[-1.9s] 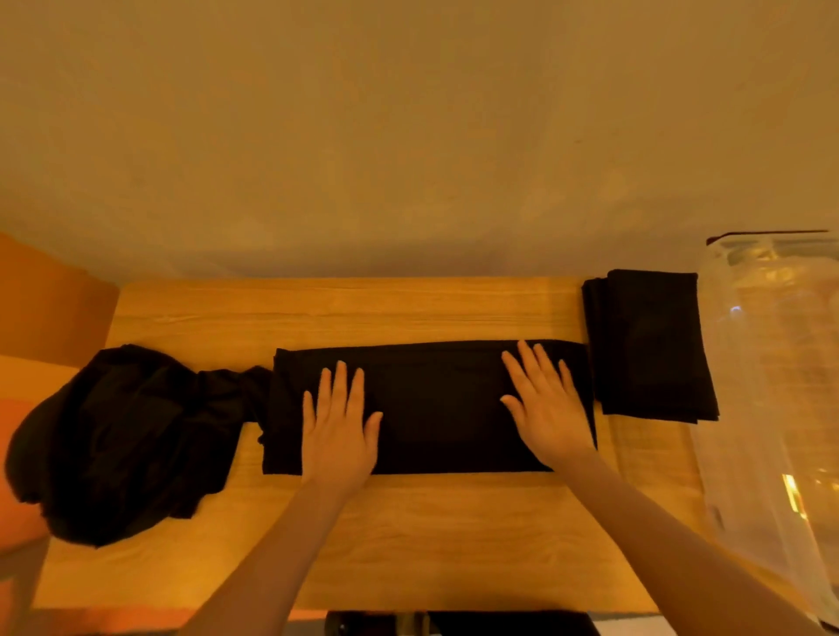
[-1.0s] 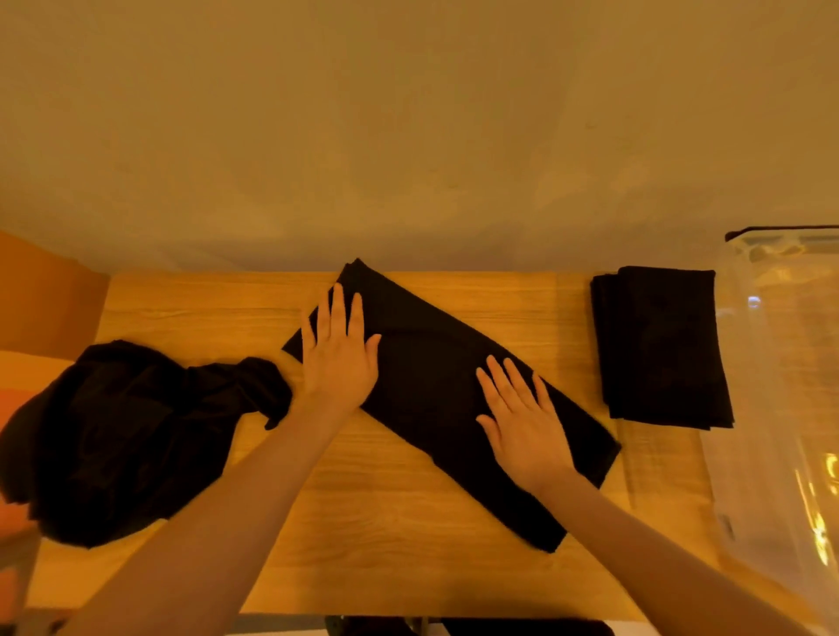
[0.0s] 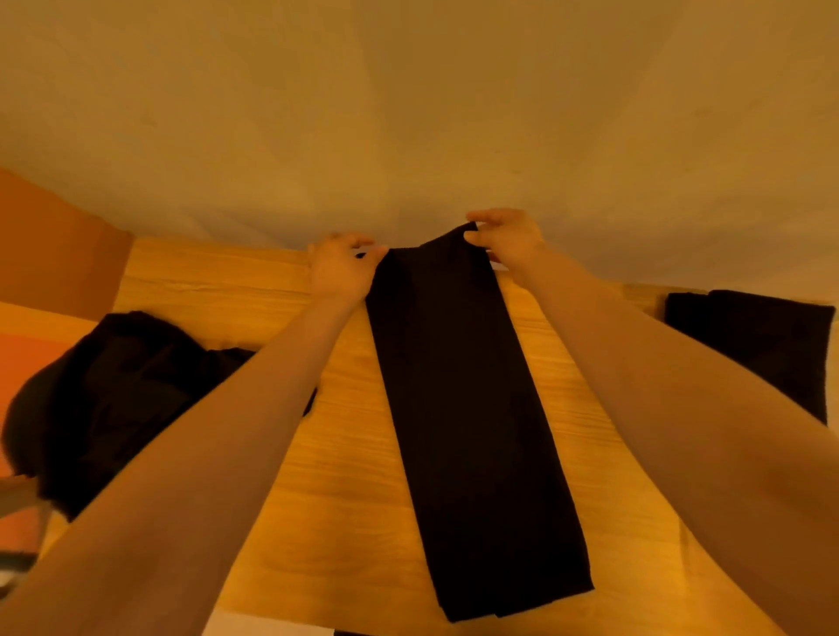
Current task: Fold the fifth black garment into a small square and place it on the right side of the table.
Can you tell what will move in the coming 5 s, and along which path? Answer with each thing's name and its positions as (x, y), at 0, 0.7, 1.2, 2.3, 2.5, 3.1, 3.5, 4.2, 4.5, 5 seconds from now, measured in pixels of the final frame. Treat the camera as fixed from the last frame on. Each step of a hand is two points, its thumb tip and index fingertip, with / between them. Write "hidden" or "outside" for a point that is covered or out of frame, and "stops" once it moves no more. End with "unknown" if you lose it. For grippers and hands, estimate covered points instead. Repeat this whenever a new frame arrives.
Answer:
folded black garment: (469, 420) (467, 411) (462, 427) (442, 482) (437, 502) (420, 595) (423, 502) (437, 421) stops
left hand: (380, 238)/(368, 236) (370, 229)/(369, 236) (441, 362)/(420, 319) outside/(417, 595) outside/(421, 616) (367, 603)/(379, 622) (363, 490)/(354, 528) (375, 335)/(366, 328) (432, 381)/(426, 331) (396, 528)/(402, 464)
right hand: (464, 235)/(463, 219) (455, 233)/(453, 232) (461, 346)/(462, 297) outside/(489, 583) outside/(480, 632) (548, 623)/(490, 621) (485, 515)/(474, 504) (520, 329)/(528, 304) (449, 379)/(467, 334) (466, 522)/(465, 453)

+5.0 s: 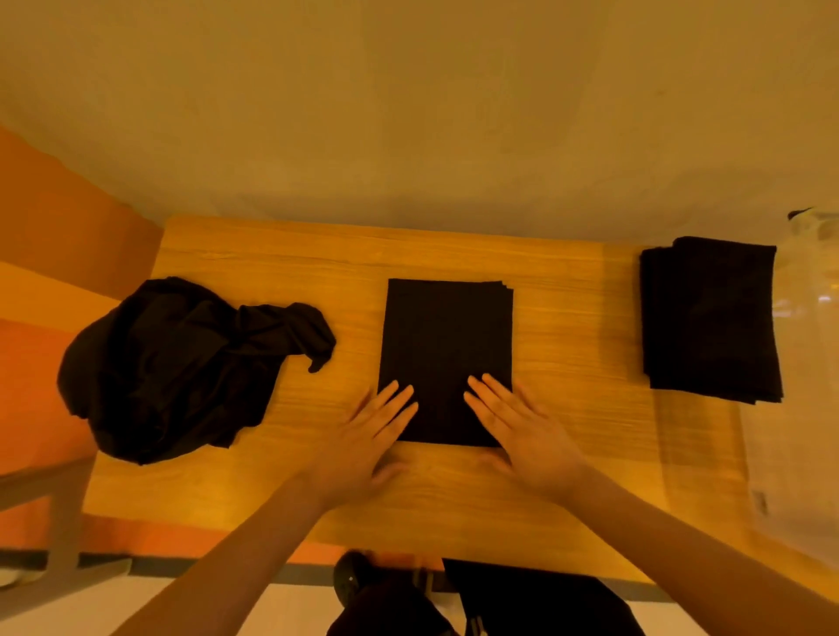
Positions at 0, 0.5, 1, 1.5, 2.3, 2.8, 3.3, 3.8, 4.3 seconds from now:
folded black garment: (447, 361) (443, 383) (446, 394) (444, 399) (443, 402) (441, 367) (438, 348) (431, 348) (464, 353)
left hand: (410, 456)/(413, 404) (400, 420)/(380, 389) (395, 423)/(384, 416) (382, 426)/(379, 422) (400, 446)/(408, 424) (382, 316)/(390, 325) (391, 329)/(385, 305) (375, 353)/(341, 327) (403, 332)/(394, 323)
right hand: (472, 447)/(469, 393) (481, 441)/(496, 387) (499, 432)/(519, 403) (500, 434)/(512, 414) (511, 453)/(493, 434) (499, 316)/(494, 322) (478, 315)/(475, 295) (478, 334)/(503, 291) (486, 384)/(514, 339)

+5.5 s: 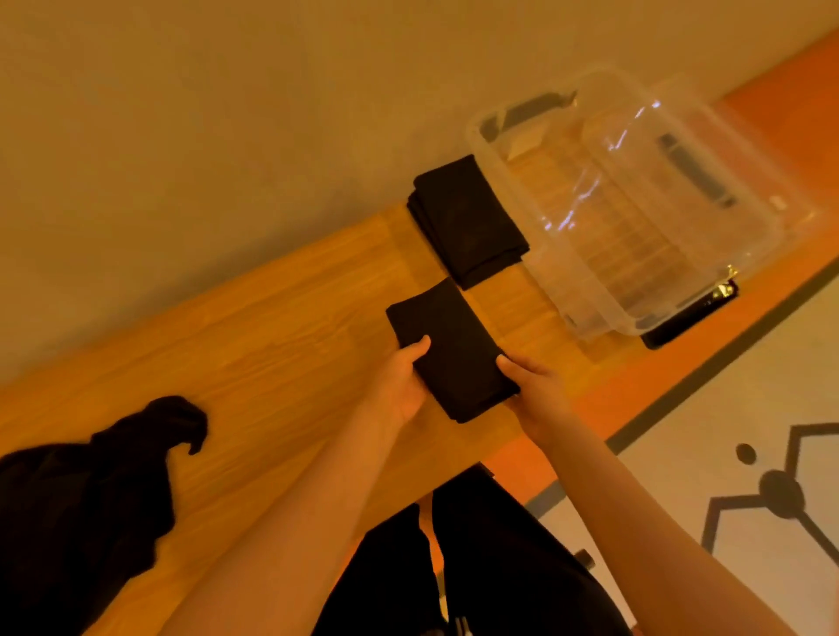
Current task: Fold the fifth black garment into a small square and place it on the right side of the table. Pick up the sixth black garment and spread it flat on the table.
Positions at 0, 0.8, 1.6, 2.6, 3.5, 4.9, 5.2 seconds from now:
folded black garment: (451, 350) (535, 299) (531, 328) hidden hidden hidden hidden
black V-neck sleeveless top: (85, 505) (85, 505) (85, 505) (109, 505) (34, 509) hidden hidden
left hand: (433, 339)/(434, 326) (493, 315)/(466, 296) (353, 396)/(310, 359) (49, 586)/(0, 552) outside unknown
right hand: (495, 359)/(490, 351) (523, 351)/(522, 343) (398, 373)/(386, 316) (76, 486)/(77, 492) outside unknown

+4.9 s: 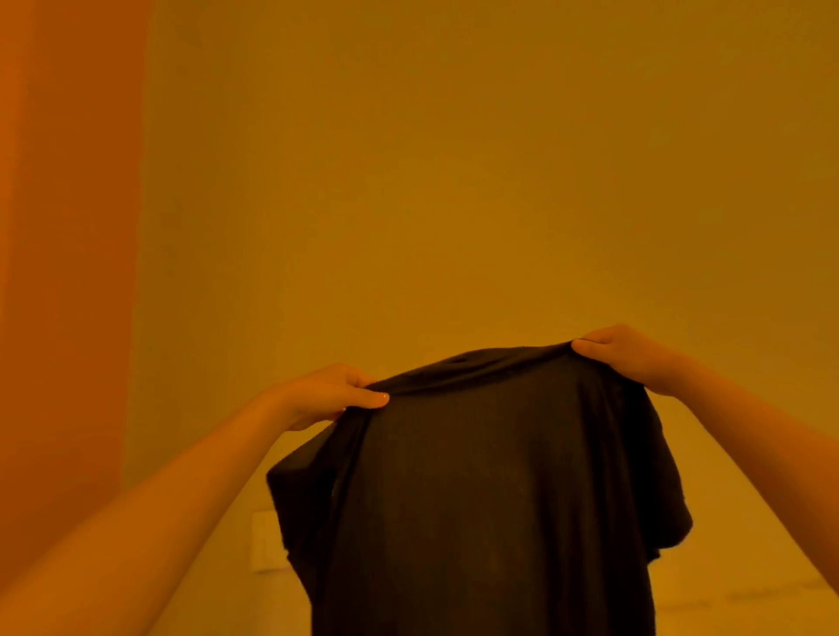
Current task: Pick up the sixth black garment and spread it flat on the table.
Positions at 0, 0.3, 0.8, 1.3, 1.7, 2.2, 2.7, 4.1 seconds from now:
black V-neck sleeveless top: (482, 505) (498, 496) (440, 507) (446, 539) (477, 545) (487, 556) (458, 575) (478, 585)
left hand: (390, 402)/(390, 414) (406, 340)/(408, 358) (461, 401)/(464, 399) (446, 377)/(449, 384) (394, 453)/(389, 453) (353, 469)/(371, 469) (355, 405)/(359, 417) (357, 413)/(365, 417)
right hand: (568, 344)/(567, 367) (582, 369)/(586, 392) (466, 396)/(465, 399) (437, 394)/(426, 399) (501, 375)/(495, 394) (531, 375)/(519, 382) (557, 402)/(549, 414) (580, 399)/(562, 402)

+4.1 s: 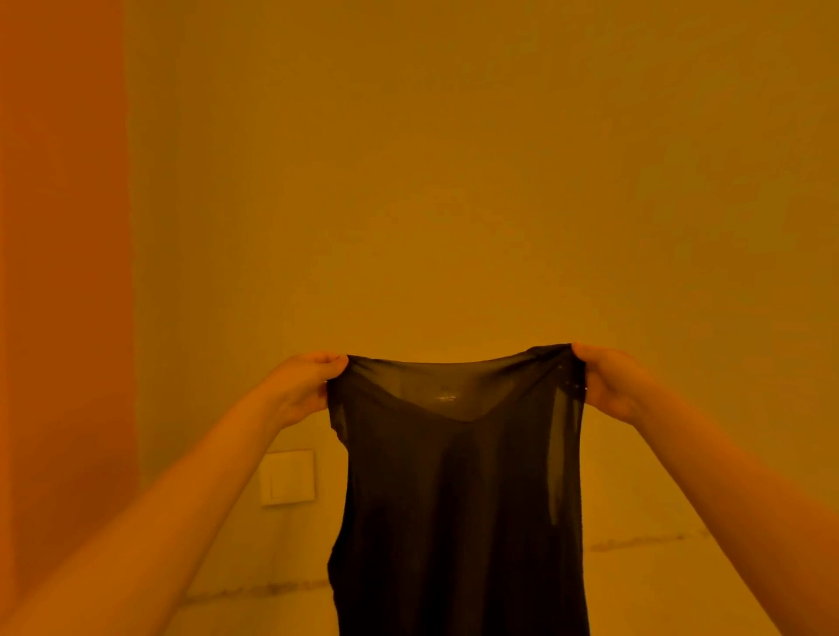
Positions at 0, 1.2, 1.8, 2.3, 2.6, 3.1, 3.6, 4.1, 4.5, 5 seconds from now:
black V-neck sleeveless top: (461, 511) (498, 531) (476, 526) (504, 538) (491, 527) (481, 543) (505, 546) (579, 553) (581, 563) (589, 624)
left hand: (350, 362)/(357, 364) (357, 413)/(352, 414) (352, 370)/(347, 357) (382, 391)/(386, 383) (377, 351)/(383, 357) (379, 367)/(383, 364) (390, 374)/(392, 373) (419, 398)/(428, 392) (429, 379)/(442, 380) (417, 377)/(418, 370)
right hand: (567, 348)/(549, 351) (592, 342)/(582, 343) (583, 360)/(580, 358) (606, 366)/(610, 363) (610, 372)/(608, 358) (589, 380)/(593, 378) (593, 403)/(585, 396) (608, 381)/(613, 382) (624, 372)/(650, 370) (660, 388)/(667, 379)

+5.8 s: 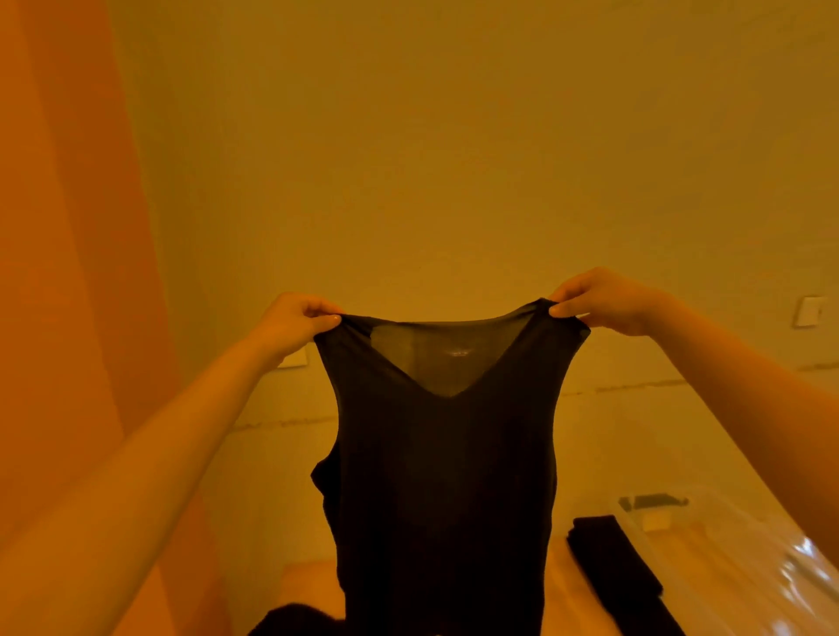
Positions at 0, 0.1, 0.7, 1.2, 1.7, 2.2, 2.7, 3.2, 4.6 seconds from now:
black V-neck sleeveless top: (443, 485) (445, 513) outside (474, 606) (470, 578) outside outside outside outside
left hand: (336, 316)/(346, 311) (333, 343)/(343, 343) (332, 398)/(330, 392) (365, 417)/(373, 418) (399, 471)/(402, 469) (446, 593)/(431, 565) (426, 625)/(406, 605) outside outside
right hand: (553, 315)/(548, 314) (565, 339)/(561, 341) (634, 400)/(615, 390) (564, 403)/(559, 408) (506, 462)/(504, 463) (479, 577)/(479, 548) (512, 604)/(518, 575) outside outside

